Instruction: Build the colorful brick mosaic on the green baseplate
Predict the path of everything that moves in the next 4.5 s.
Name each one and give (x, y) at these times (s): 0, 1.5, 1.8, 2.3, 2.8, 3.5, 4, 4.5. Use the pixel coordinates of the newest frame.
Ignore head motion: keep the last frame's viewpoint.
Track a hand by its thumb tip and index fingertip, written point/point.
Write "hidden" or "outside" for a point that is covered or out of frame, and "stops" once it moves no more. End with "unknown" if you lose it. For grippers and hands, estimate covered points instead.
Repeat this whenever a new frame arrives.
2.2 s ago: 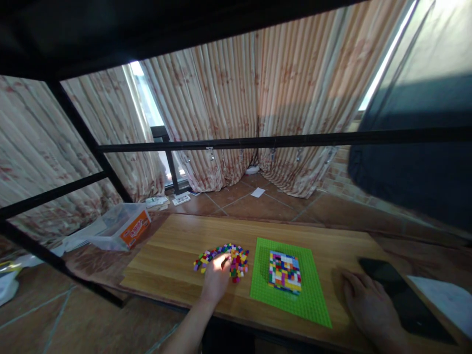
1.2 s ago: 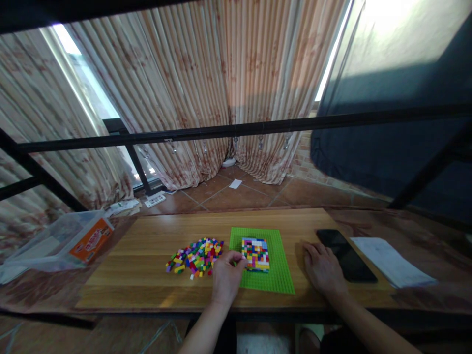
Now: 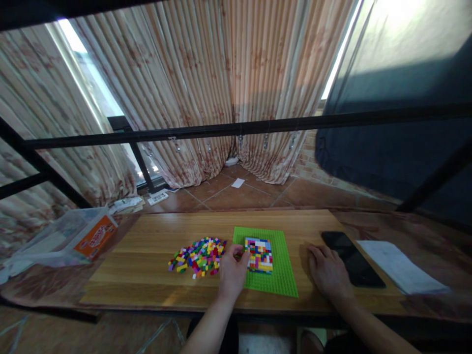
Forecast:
left hand: (247, 251)/(245, 249) (208, 276)/(211, 267) (192, 284)/(194, 280) (215, 277)/(219, 278) (242, 270)/(246, 269) (241, 265)/(245, 269) (244, 263)/(246, 267) (192, 271)/(197, 264)
right hand: (312, 255)/(308, 250) (276, 265)/(275, 257) stops

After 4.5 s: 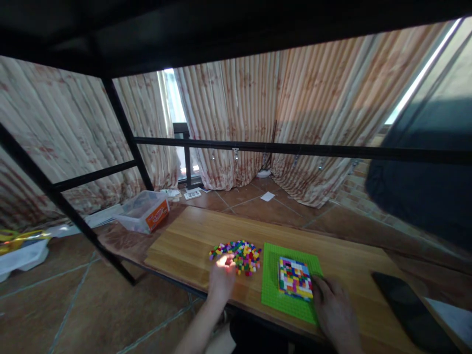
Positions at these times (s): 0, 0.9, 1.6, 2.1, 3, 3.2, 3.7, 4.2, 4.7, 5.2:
yellow brick: hidden (224, 259) (266, 271) (289, 277) stops
green brick: hidden hidden (224, 262) (224, 262) (224, 262) (224, 262) (224, 262) (224, 262) (243, 271) (268, 282)
left hand: (232, 264)/(236, 259) (220, 263)/(222, 260) (264, 272)/(268, 269) (286, 278)/(291, 279) (283, 285)/(292, 279) (283, 287)/(292, 279) (280, 296)/(284, 273) (267, 292)/(272, 272) (220, 266)/(225, 263) (269, 285)/(274, 286)

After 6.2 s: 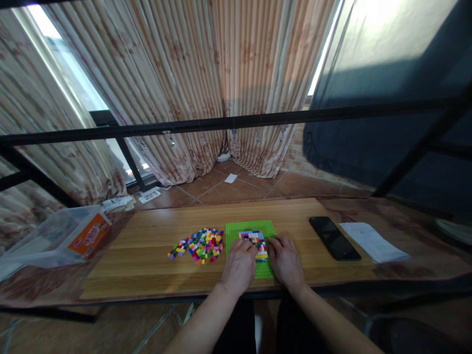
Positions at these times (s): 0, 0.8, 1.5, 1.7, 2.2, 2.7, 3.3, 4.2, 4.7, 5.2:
left hand: (253, 256)/(257, 261) (251, 259)/(258, 254) (190, 275)/(190, 265) (194, 271)/(195, 259) (185, 262)/(187, 250) (190, 258)/(191, 253) (186, 263)/(190, 257) (188, 255)/(194, 252) (194, 251)/(198, 247) (186, 257)/(193, 251)

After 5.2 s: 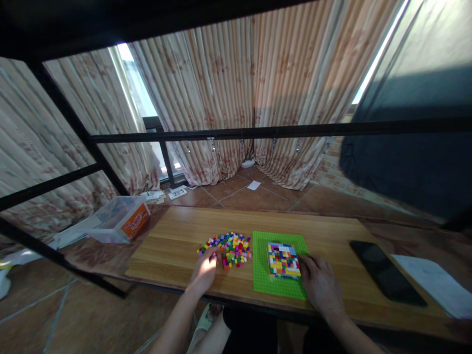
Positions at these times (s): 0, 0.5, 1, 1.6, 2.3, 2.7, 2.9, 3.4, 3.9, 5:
blue brick: hidden hidden hidden (234, 260) (318, 261) (317, 257) (314, 257) (313, 259) (312, 260) hidden
left hand: (215, 255)/(221, 250) (215, 256)/(222, 254) (217, 256)/(226, 249) (230, 263)/(229, 255) (290, 266)/(297, 263) (289, 266)/(297, 264) (290, 266)/(297, 263) (290, 266)/(297, 264) (283, 268)/(291, 256) (287, 283)/(295, 261)

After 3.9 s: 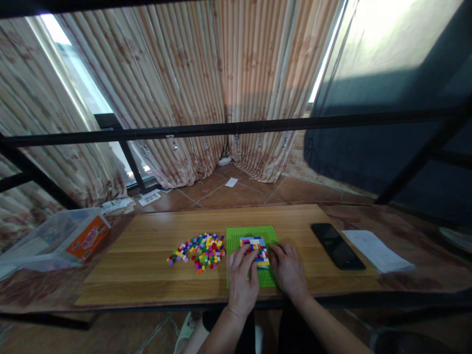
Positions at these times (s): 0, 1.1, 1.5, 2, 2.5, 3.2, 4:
blue brick: (258, 258) hidden hidden hidden outside outside (266, 319)
left hand: (253, 263)/(259, 250) (258, 277)/(264, 254) (260, 275)/(263, 255) (265, 280)/(264, 257) (253, 281)/(260, 256) (227, 300)/(232, 278) (214, 292)/(221, 284)
right hand: (275, 254)/(270, 247) (274, 254)/(271, 248) (274, 255)/(271, 249) (274, 257)/(272, 250) (273, 255)/(270, 250) (282, 311)/(275, 300) (282, 290)/(276, 283)

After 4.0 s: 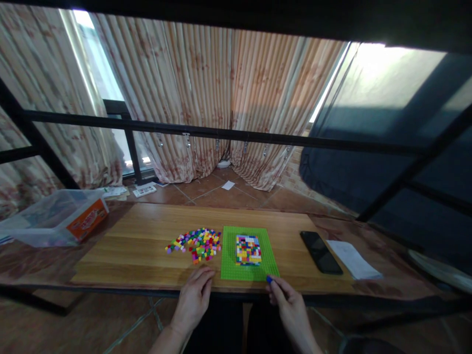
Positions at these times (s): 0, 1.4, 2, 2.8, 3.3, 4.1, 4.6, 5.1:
blue brick: (269, 280) (243, 248) (239, 247) (240, 250) hidden hidden hidden hidden
small purple brick: hidden hidden hidden hidden hidden hidden (223, 264) (262, 261)
left hand: (209, 281)/(216, 275) (210, 282)/(218, 277) (211, 282)/(219, 277) (210, 282)/(219, 277) (172, 270)/(177, 256) (186, 255)/(193, 239) stops
right hand: (271, 283)/(266, 279) (256, 256)/(253, 256) (256, 257)/(254, 257) (260, 257)/(256, 254) (236, 285)/(230, 282) (219, 254)/(211, 246) (226, 261)/(225, 260) (266, 262)/(265, 260)

